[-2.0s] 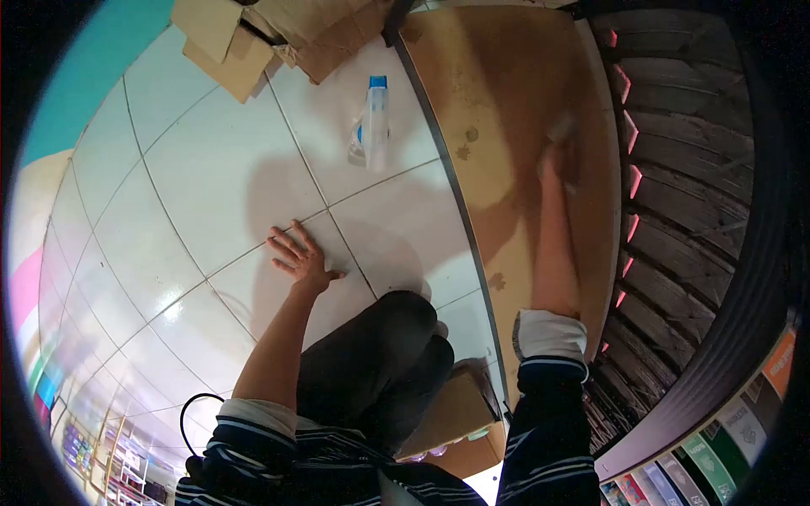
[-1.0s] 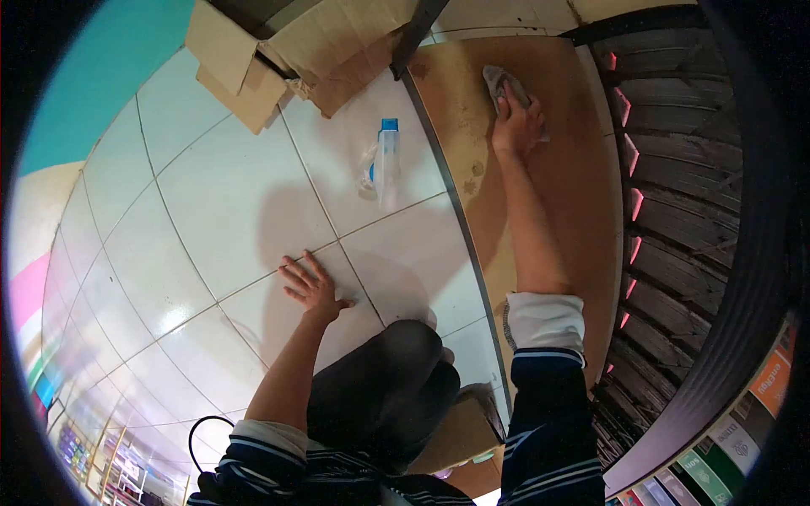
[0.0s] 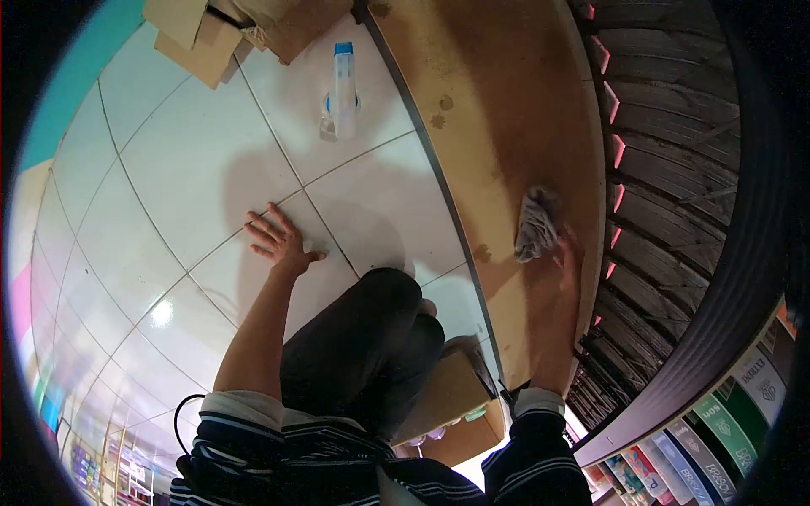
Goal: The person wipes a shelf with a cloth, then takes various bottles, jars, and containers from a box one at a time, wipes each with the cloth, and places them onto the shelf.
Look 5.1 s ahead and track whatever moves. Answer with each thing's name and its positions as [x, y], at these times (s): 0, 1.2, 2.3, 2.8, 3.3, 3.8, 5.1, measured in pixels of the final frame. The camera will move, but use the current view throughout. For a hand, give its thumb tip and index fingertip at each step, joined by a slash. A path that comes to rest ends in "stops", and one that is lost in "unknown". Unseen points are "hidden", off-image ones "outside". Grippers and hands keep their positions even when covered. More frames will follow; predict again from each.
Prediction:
gray cloth: [537, 224] [540, 196] [573, 188] [514, 280] [536, 348] [530, 349] [480, 350]
pink bottle: hidden hidden hidden hidden hidden [455, 410] [494, 458]
right hand: [560, 235]/[563, 227] [525, 173]/[535, 166] [564, 182]/[577, 169] [498, 277]/[518, 267] [456, 441]/[484, 447] [409, 427]/[419, 429] [472, 461]/[478, 442]

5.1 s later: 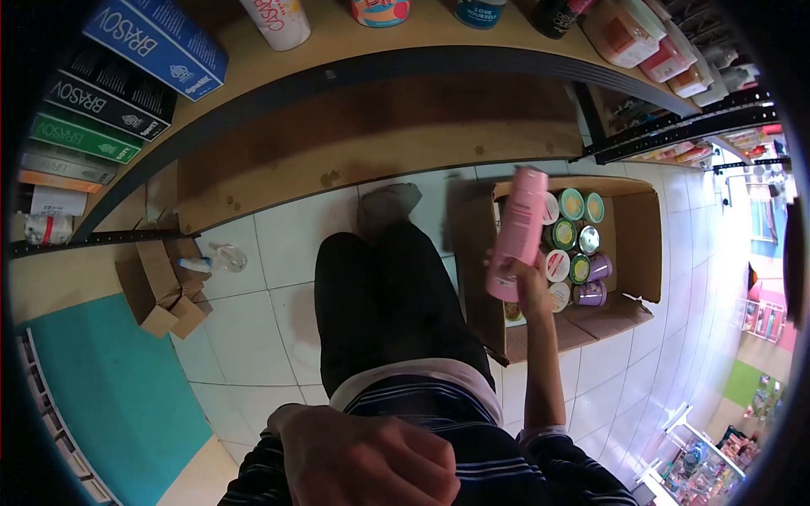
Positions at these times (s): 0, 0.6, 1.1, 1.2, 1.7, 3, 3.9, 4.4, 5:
gray cloth: [387, 205] [387, 205] [391, 198] [388, 201] [426, 212] [399, 281] [373, 307] [370, 304] [402, 300]
pink bottle: [518, 233] [350, 257] [341, 257] [346, 253] [359, 245] [350, 280] [203, 198] [202, 198] [208, 201]
left hand: outside [350, 258]/[357, 248] [325, 256]/[345, 242] [329, 252]/[351, 236] [334, 246]/[347, 234] [329, 271]/[335, 239] [214, 191]/[204, 191] [209, 194]/[197, 190] [217, 210]/[202, 203]
right hand: [511, 265]/[501, 241] [380, 246]/[368, 247] [374, 219]/[374, 205] [370, 213]/[372, 200] [430, 217]/[427, 206] [403, 278]/[384, 256] [379, 299]/[381, 289] [378, 297]/[379, 289] [418, 285]/[416, 290]

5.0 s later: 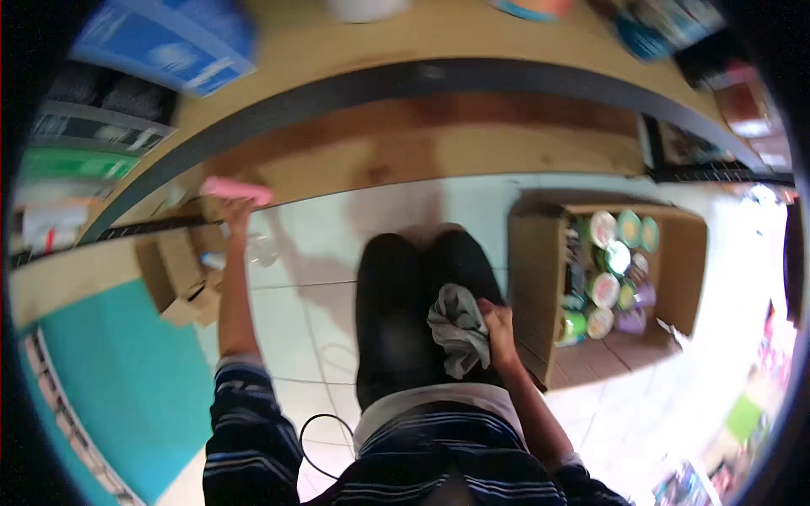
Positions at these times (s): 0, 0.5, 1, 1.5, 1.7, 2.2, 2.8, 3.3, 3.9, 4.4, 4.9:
gray cloth: [458, 328] [520, 324] [569, 319] [491, 397] [511, 351] [440, 383] [463, 337] [468, 334] [438, 348] [347, 299] [322, 291]
black bottle: [573, 262] [571, 245] [581, 250] [459, 294] [415, 316] [444, 299] [462, 362] [434, 374] [437, 382] [430, 369] [304, 294]
left hand: [247, 199]/[230, 190] [427, 323]/[420, 292] [435, 308]/[421, 281] [441, 317]/[452, 283] [391, 340]/[419, 308] [428, 360]/[414, 318] [437, 375]/[432, 331] [413, 384]/[418, 368] [410, 355]/[426, 347] [323, 311]/[314, 302] [322, 296]/[287, 312]
right hand: [476, 311]/[472, 315] [560, 271]/[580, 269] [565, 286]/[569, 271] [465, 373]/[479, 332] [528, 311]/[522, 277] [429, 389]/[417, 369] [456, 342]/[478, 299] [449, 351]/[445, 327] [492, 369]/[474, 317] [419, 374]/[417, 343] [280, 318]/[275, 277]

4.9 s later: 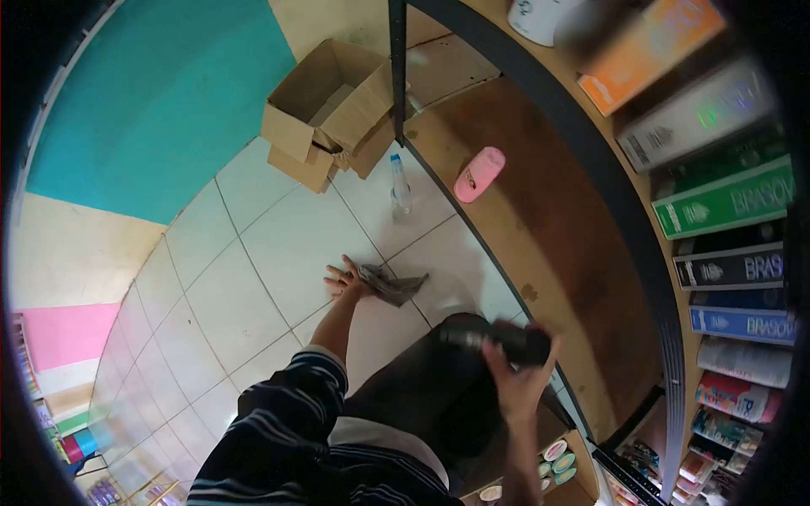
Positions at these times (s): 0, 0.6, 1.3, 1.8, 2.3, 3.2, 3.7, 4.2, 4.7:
gray cloth: [390, 285] [393, 285] [392, 285] [392, 285] [393, 285] [391, 286] [461, 341] [510, 479] [498, 456]
pink bottle: [478, 175] [478, 175] [478, 175] [478, 175] [477, 163] [443, 131] stops
black bottle: [496, 342] [418, 101] stops
right hand: [485, 345]/[526, 328] [402, 93]/[421, 73] [408, 97]/[422, 82] [417, 106]/[460, 76] [450, 175]/[470, 166] [438, 288]/[469, 265] [492, 478]/[519, 473] [532, 480]/[528, 476] [513, 448]/[517, 453]

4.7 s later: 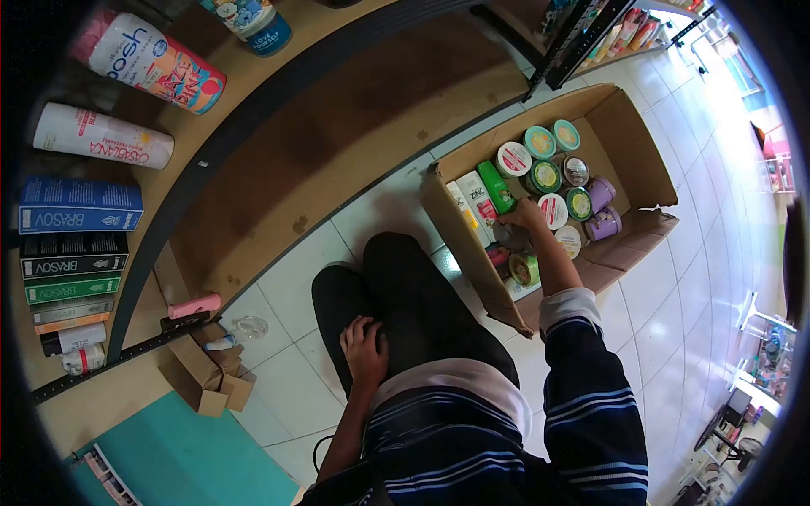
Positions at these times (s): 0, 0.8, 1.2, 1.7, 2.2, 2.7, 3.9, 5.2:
gray cloth: [511, 237] [412, 350] [384, 314] [333, 334] [354, 279] [366, 297] [293, 302] [239, 296]
green bottle: [496, 187] [353, 286] [361, 295] [359, 305] [325, 314] [298, 295] [254, 271] [206, 286]
left hand: [382, 338]/[379, 325] [352, 308]/[383, 274] [333, 318]/[364, 294] [349, 332]/[344, 304] [311, 327]/[318, 301] [326, 312]/[286, 298] [321, 336]/[309, 376] [320, 337]/[307, 377]
right hand: [499, 220]/[518, 207] [406, 341]/[412, 305] [379, 279]/[375, 241] [340, 319]/[329, 261] [324, 267]/[321, 230] [335, 272]/[321, 274] [268, 294]/[257, 277] [221, 296]/[215, 284]

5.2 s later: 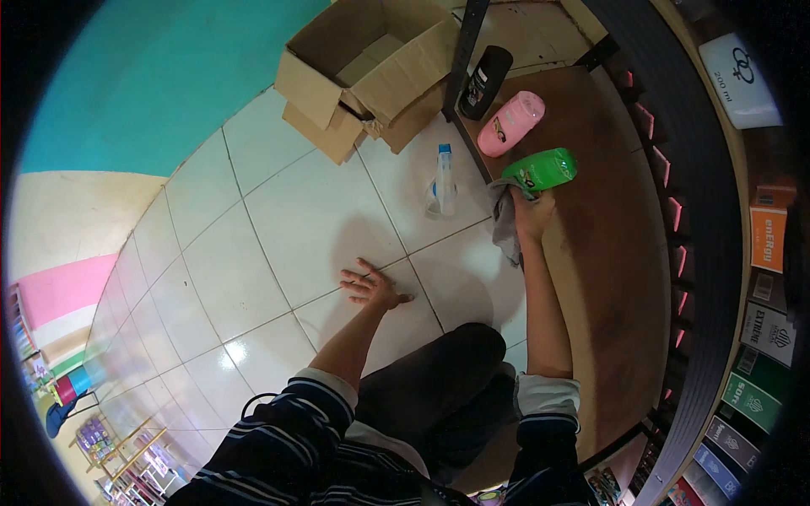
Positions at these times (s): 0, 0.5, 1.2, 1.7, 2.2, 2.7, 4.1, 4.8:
gray cloth: [505, 218] [503, 222] [554, 268] [555, 348] [478, 439] [463, 432] hidden [522, 505]
white Zinc shampoo bottle: [512, 459] [512, 459] [512, 459] [512, 459] [512, 459] [516, 458] [480, 391] [505, 413]
left hand: [415, 297]/[354, 262] [415, 295]/[354, 262] [413, 298]/[356, 262] [412, 292]/[354, 258] [395, 231]/[369, 232] [455, 433]/[477, 422] [516, 468]/[517, 436] [529, 480]/[542, 461]
right hand: [512, 185]/[530, 177] [510, 190]/[530, 180] [554, 263]/[583, 264] [560, 354]/[567, 346] [456, 451]/[463, 442] [517, 495]/[524, 495] [479, 488]/[495, 464] [496, 503]/outside

